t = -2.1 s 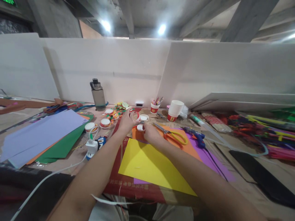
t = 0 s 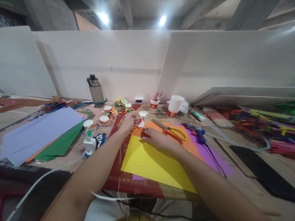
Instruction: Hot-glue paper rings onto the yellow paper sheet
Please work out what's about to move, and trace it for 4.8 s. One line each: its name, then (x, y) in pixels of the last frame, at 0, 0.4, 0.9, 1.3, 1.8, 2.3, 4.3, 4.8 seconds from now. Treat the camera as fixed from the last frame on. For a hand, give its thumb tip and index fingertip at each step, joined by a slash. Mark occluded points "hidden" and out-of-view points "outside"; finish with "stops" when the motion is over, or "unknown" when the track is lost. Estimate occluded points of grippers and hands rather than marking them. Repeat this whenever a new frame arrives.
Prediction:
red and white paper ring: (137, 121) (133, 115) (134, 116) (131, 114) (133, 116) (138, 119) (138, 116) (135, 114)
white paper cup base: (141, 125) (141, 125) (141, 124) (142, 124) (143, 124) (143, 124) (146, 109) (144, 117)
yellow paper sheet: (156, 161) (155, 168) (151, 157) stops
left hand: (136, 117)/(138, 116) (131, 112)/(132, 110) (132, 112)/(132, 111) (128, 110)/(129, 109) (132, 113)/(131, 111) (137, 116)/(135, 112) (136, 113)/(135, 113) (134, 112)/(131, 112)
right hand: (142, 139)/(140, 139) (139, 138)/(133, 133) (140, 131)/(137, 132) (141, 126)/(138, 127) (138, 165)/(138, 167) (146, 118)/(146, 115) (144, 114)/(146, 104) unknown

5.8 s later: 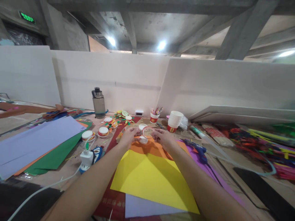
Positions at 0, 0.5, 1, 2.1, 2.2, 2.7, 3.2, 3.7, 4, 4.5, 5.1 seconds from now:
scissors with red and yellow handles: (171, 147) (171, 147) (171, 147) (171, 147) (171, 147) (171, 147) (171, 147) (167, 146) (167, 142) (168, 142) (157, 135)
red and white paper ring: (148, 133) (145, 140) (144, 138) (144, 138) (144, 138) (146, 133) (144, 127) stops
left hand: (140, 127)/(140, 129) (142, 135)/(140, 134) (145, 144)/(144, 138) (147, 143)/(145, 135) (146, 142)/(144, 136) (144, 133)/(143, 131) (145, 127)/(143, 128) (144, 125)/(141, 127) (143, 125)/(140, 126) (145, 128)/(142, 129) (143, 126)/(141, 126)
right hand: (151, 131)/(152, 131) (147, 136)/(148, 134) (143, 143)/(145, 134) (150, 138)/(148, 139) (149, 138)/(148, 139) (151, 131)/(151, 132) (152, 130)/(151, 127) (169, 144)/(170, 144) (172, 147)/(168, 139) (174, 143)/(170, 134) (156, 138)/(153, 127)

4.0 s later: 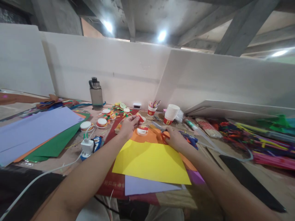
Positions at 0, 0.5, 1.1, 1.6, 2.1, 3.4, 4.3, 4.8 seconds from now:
scissors with red and yellow handles: (164, 133) (165, 132) (155, 125) (154, 130) (153, 130) (166, 124) (166, 125) (162, 127)
red and white paper ring: (140, 119) (142, 120) (141, 119) (143, 119) (142, 119) (148, 121) (156, 131) (148, 130)
left hand: (142, 116)/(139, 118) (143, 119)/(140, 120) (142, 117)/(140, 117) (144, 117)/(143, 117) (145, 119)/(142, 118) (148, 122)/(146, 121) (153, 128)/(152, 125) (150, 127)/(147, 127)
right hand: (167, 137)/(164, 130) (169, 134)/(166, 125) (154, 129)/(151, 119) (152, 133)/(150, 124) (152, 134)/(150, 126) (158, 124)/(158, 121) (156, 130)/(159, 121) (153, 129)/(155, 124)

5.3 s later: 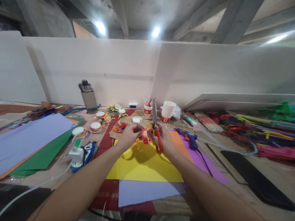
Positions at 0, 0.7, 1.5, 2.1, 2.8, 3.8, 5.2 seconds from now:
scissors with red and yellow handles: (156, 128) (156, 128) (159, 127) (162, 127) (161, 131) (168, 137) (168, 137)
red and white paper ring: (145, 136) (141, 133) (140, 132) (140, 131) (134, 123) (133, 128) (139, 123)
left hand: (146, 132)/(144, 132) (146, 130)/(143, 130) (142, 127)/(140, 125) (142, 124)/(141, 127) (131, 119)/(129, 123) (130, 118)/(128, 122) (133, 120)/(131, 123)

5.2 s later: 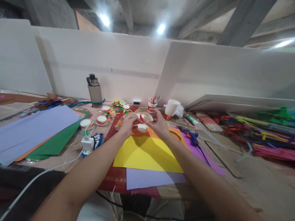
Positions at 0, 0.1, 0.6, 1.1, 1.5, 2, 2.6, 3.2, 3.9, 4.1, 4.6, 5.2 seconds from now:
left hand: (139, 115)/(137, 117) (140, 116)/(139, 117) (142, 115)/(143, 117) (148, 121)/(145, 121) (149, 124)/(147, 121) (145, 118)/(144, 118) (147, 120)/(144, 120) (147, 118)/(144, 118) stops
right hand: (145, 121)/(150, 109) (145, 122)/(149, 110) (145, 124)/(149, 112) (143, 126)/(147, 116) (143, 127)/(147, 117) (147, 123)/(146, 117) (149, 121)/(148, 118) stops

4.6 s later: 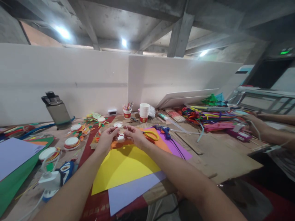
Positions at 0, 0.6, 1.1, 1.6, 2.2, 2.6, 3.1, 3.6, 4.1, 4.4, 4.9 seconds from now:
red and white paper ring: (121, 131) (121, 131) (121, 131) (120, 133) (118, 134) (117, 134) (116, 130) (116, 127) (116, 132) (120, 130) (121, 132)
left hand: (120, 128)/(119, 130) (120, 128)/(118, 130) (121, 129)/(118, 128) (119, 131)/(116, 133) (118, 133)/(116, 138) (116, 135)/(115, 141) (118, 131)/(116, 135) (118, 128)/(115, 131) (117, 126)/(117, 128) (119, 128)/(118, 132) (119, 128)/(117, 132)
right hand: (124, 131)/(124, 128) (124, 131)/(124, 128) (124, 132)/(125, 127) (129, 128)/(132, 126) (125, 134)/(127, 131) (124, 136)/(125, 132) (119, 134)/(118, 134) (161, 115)/(168, 109) (121, 125)/(122, 121) (121, 127)/(121, 129) (123, 129)/(123, 130)

